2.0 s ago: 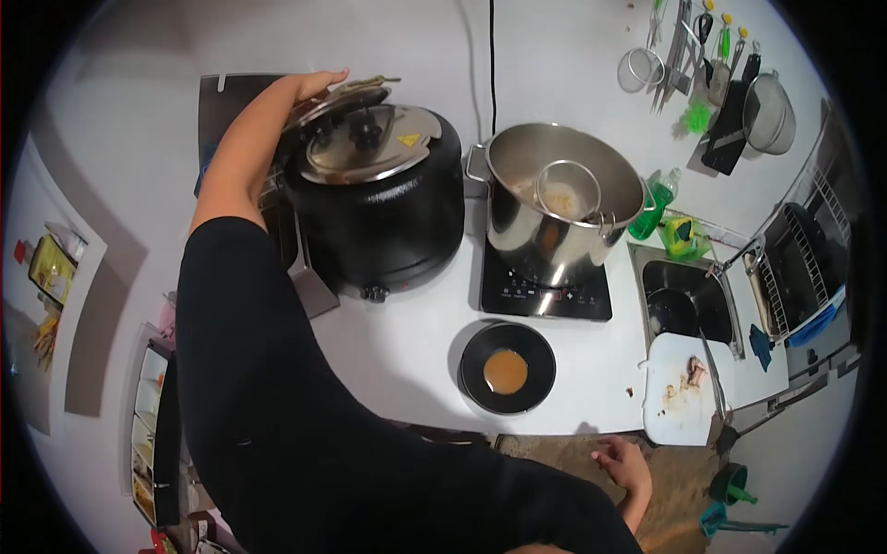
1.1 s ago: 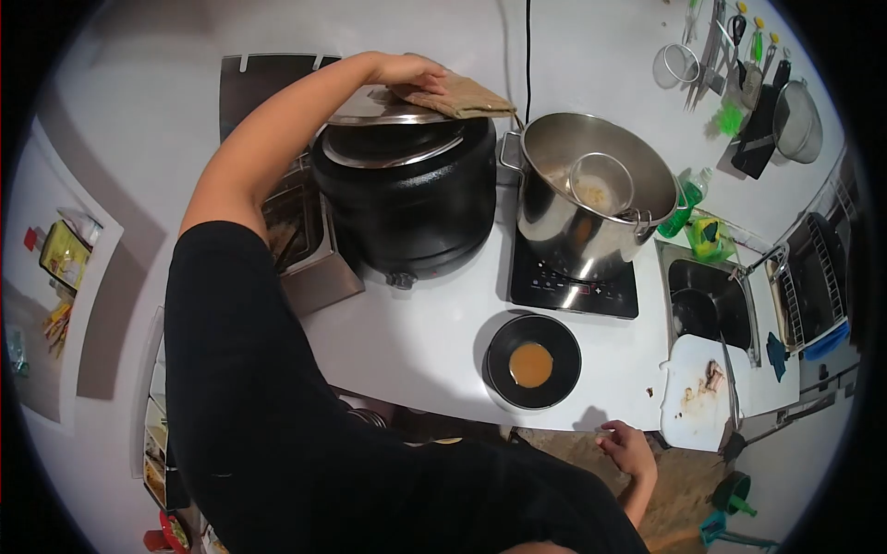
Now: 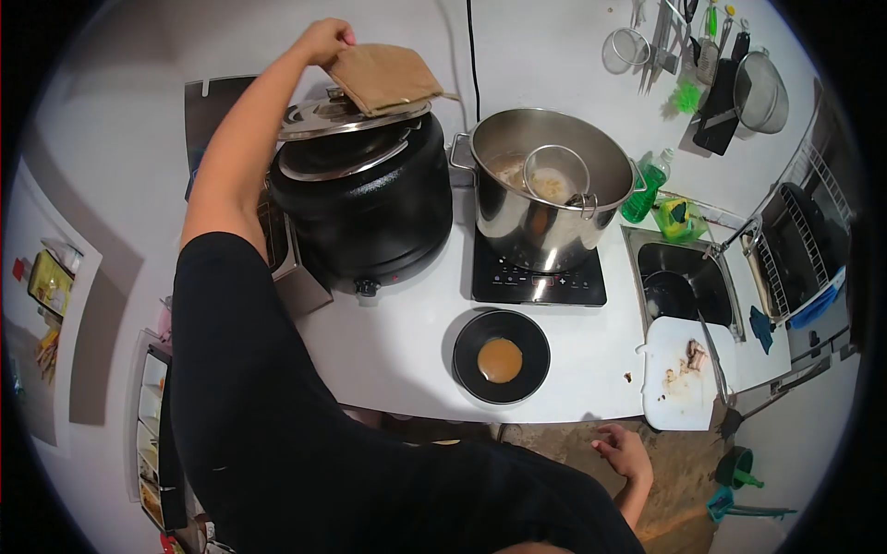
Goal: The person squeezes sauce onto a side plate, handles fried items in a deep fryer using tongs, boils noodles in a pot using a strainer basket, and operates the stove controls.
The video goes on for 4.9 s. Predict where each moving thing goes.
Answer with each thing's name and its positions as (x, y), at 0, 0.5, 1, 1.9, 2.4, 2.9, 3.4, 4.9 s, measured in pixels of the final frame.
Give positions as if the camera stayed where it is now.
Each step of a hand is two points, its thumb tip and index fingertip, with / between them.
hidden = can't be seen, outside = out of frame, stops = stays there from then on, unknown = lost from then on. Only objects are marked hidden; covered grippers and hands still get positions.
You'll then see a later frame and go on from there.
tan cloth pot holder: (383, 76) (344, 97) stops
left hand: (342, 49)/(351, 43) (318, 101)/(323, 84) (325, 90)/(333, 72) (166, 432)/(148, 424) (170, 325)/(167, 325) (174, 326)/(171, 323) (159, 314)/(158, 313) (582, 209)/(583, 196)
right hand: (594, 445)/(602, 433) (589, 444)/(598, 432) (591, 449)/(598, 434) (532, 432)/(518, 414) (470, 440)/(467, 417) (486, 436)/(486, 416) (491, 426)/(494, 404) (566, 157)/(567, 158)

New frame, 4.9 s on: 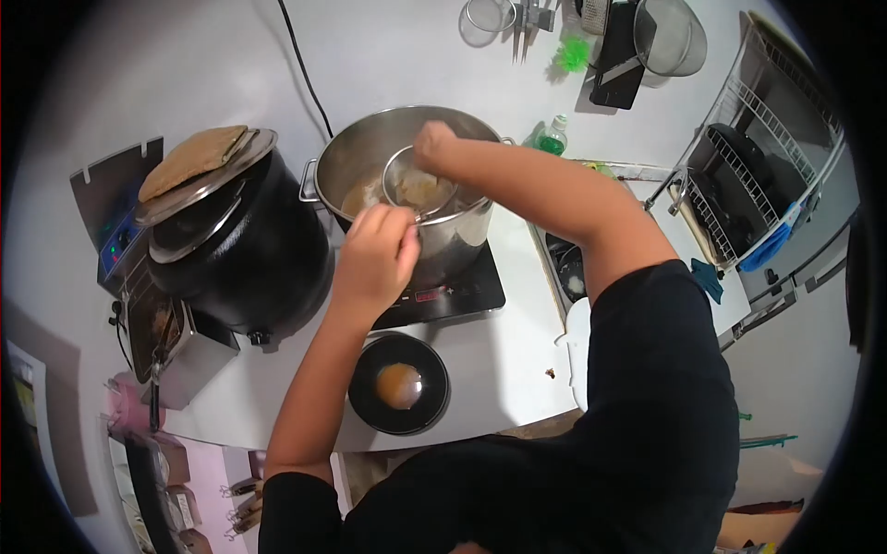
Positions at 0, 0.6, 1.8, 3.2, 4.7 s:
noodle strainer basket: (419, 181) (419, 181) (400, 172) (398, 174) (388, 169)
thin metal stirring utensil: (435, 179) (419, 168) (415, 170) (421, 169) hidden
left hand: (412, 232)/(410, 218) (361, 212)/(344, 216) (355, 212)/(341, 220) (355, 211)/(343, 223) (328, 207)/(301, 192)
right hand: (426, 157)/(429, 156) (423, 156)/(423, 153) (416, 152)/(413, 141) (419, 151)/(417, 144) (360, 209)/(336, 202)

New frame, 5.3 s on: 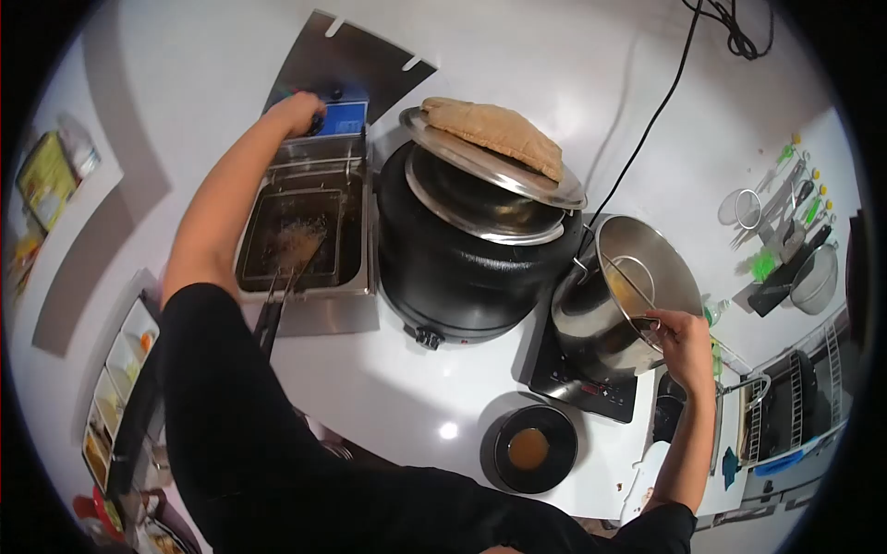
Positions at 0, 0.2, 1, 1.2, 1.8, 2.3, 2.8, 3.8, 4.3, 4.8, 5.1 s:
noodle strainer basket: (628, 285) (630, 284) (630, 284) (634, 288) (657, 302) (675, 327) (688, 333) (673, 307) stops
thin metal stirring utensil: (631, 285) (638, 287) (635, 283) (635, 283) (656, 295) (671, 311) (688, 289) (640, 287) (648, 283) (656, 280) (647, 304)
left hand: (309, 116)/(317, 114) (309, 128)/(321, 121) (315, 82)/(300, 91) (306, 97)/(302, 92) (304, 93)/(296, 97) (688, 366)/(700, 343) (670, 334)/(670, 322) (652, 322)/(636, 320) stops
right hand: (663, 327)/(656, 312) (671, 334)/(663, 316) (674, 330)/(661, 310) (675, 329)/(662, 312) (683, 344)/(673, 328) (681, 341)/(672, 332) (700, 297)/(693, 293) (654, 281)/(653, 280) (659, 276)/(656, 275) (668, 268)/(667, 265) (658, 288)/(655, 283)

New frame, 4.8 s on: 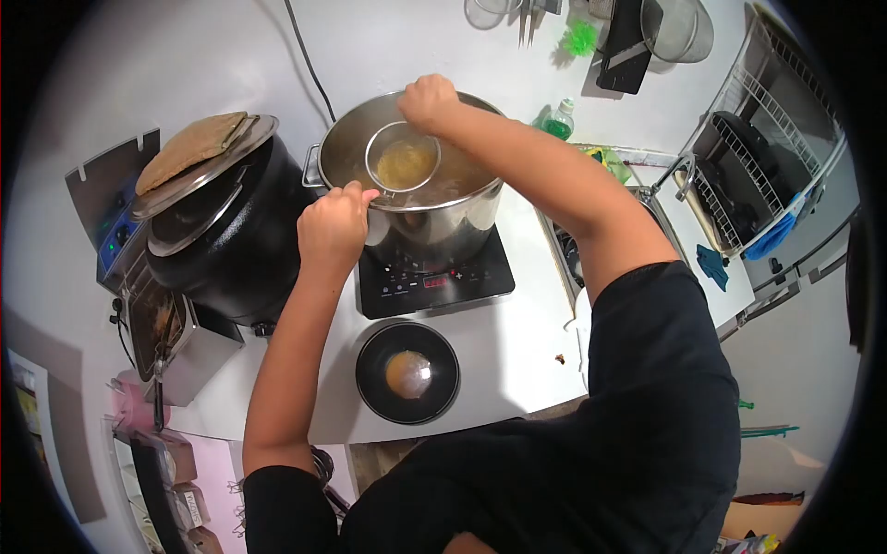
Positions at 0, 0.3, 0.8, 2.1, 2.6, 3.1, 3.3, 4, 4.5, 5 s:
noodle strainer basket: (402, 157) (404, 158) (397, 158) (391, 151) (393, 162) (396, 162) (399, 148) (374, 181) (337, 203) (309, 212)
thin metal stirring utensil: (412, 137) (421, 165) (417, 152) (408, 121) (412, 161) (407, 130) (495, 75) (561, 223) (107, 436) (95, 409)
left hand: (373, 192)/(356, 196) (375, 192)/(355, 200) (374, 193)/(356, 199) (368, 197)/(357, 191) (377, 188)/(363, 201) (370, 189)/(361, 191) (372, 201)/(365, 192) (395, 205)/(393, 206) (403, 216)/(383, 199) (366, 240)/(370, 211)
right hand: (414, 117)/(416, 114) (417, 142)/(417, 140) (407, 132)/(409, 132) (445, 105)/(443, 93) (414, 138)/(413, 134) (423, 109)/(425, 108) (548, 89)/(569, 89) (617, 276)/(616, 266) (110, 417)/(113, 405) (76, 404)/(77, 387)

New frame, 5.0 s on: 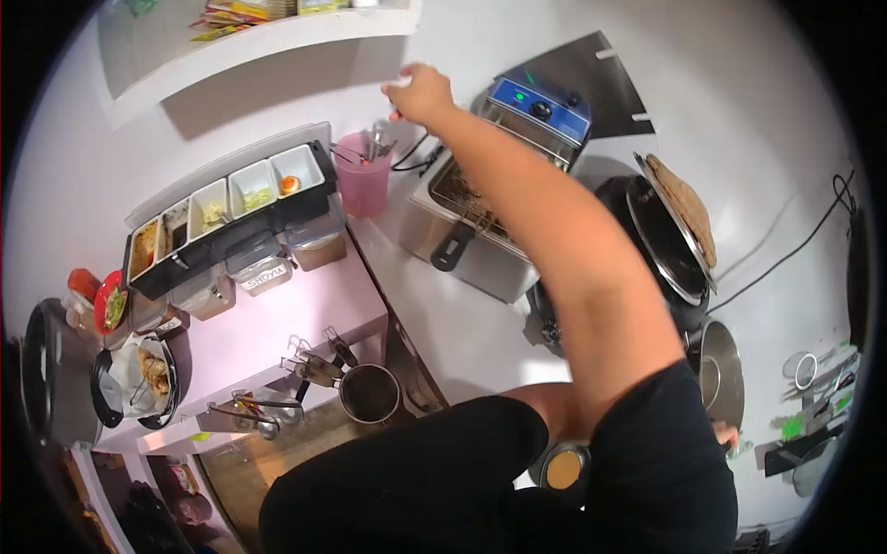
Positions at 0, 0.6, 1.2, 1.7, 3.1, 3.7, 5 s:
noodle strainer basket: (710, 381) (720, 384) (719, 399) (714, 412) (717, 409) (752, 429) (757, 414)
left hand: (718, 436)/(721, 422) (784, 392)/(777, 391) (607, 448)/(609, 444) (521, 453)/(521, 449) (530, 428)/(529, 427) (534, 426)/(532, 424) (530, 436)/(529, 434)
right hand: (384, 94)/(401, 92) (741, 410)/(770, 381) (786, 377)/(773, 391) (787, 376)/(771, 394) (777, 381)/(765, 395) (798, 434)/(778, 443) (782, 455)/(764, 453)

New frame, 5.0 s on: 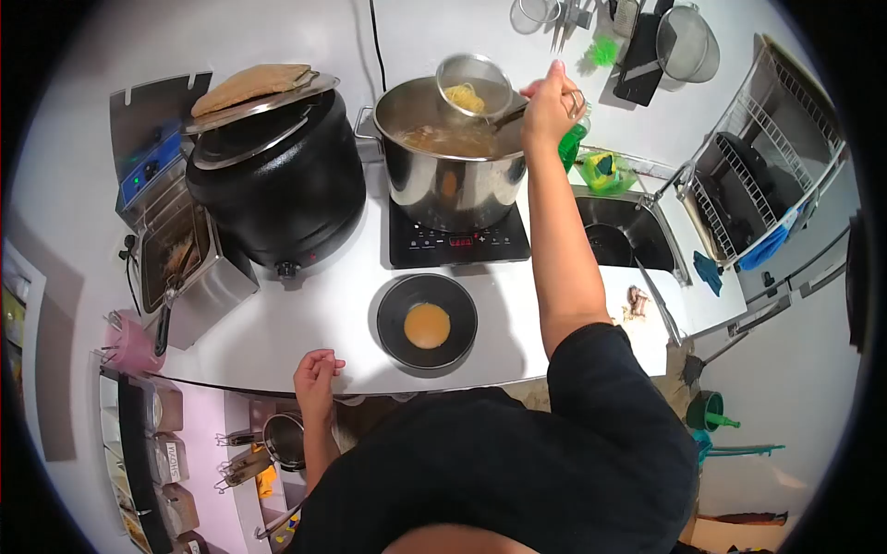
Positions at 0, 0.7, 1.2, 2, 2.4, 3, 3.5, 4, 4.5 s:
noodle strainer basket: (473, 87) (482, 96) (484, 74) (460, 103) (464, 90) (468, 138) stops
left hand: (329, 356)/(332, 353) (340, 351)/(342, 349) (338, 350)/(340, 349) (336, 353)/(336, 350) (337, 357)/(339, 356) (335, 355)/(336, 353) (339, 347)/(339, 344) (348, 354)/(348, 352) (420, 347)/(415, 340)
right hand: (573, 68)/(546, 93) (545, 181)/(536, 189) (598, 119)/(577, 120) (571, 100)/(547, 117) (593, 137)/(560, 162) (492, 117)/(508, 114) (499, 155)/(512, 148) (528, 302)/(525, 292) (567, 322)/(565, 313)

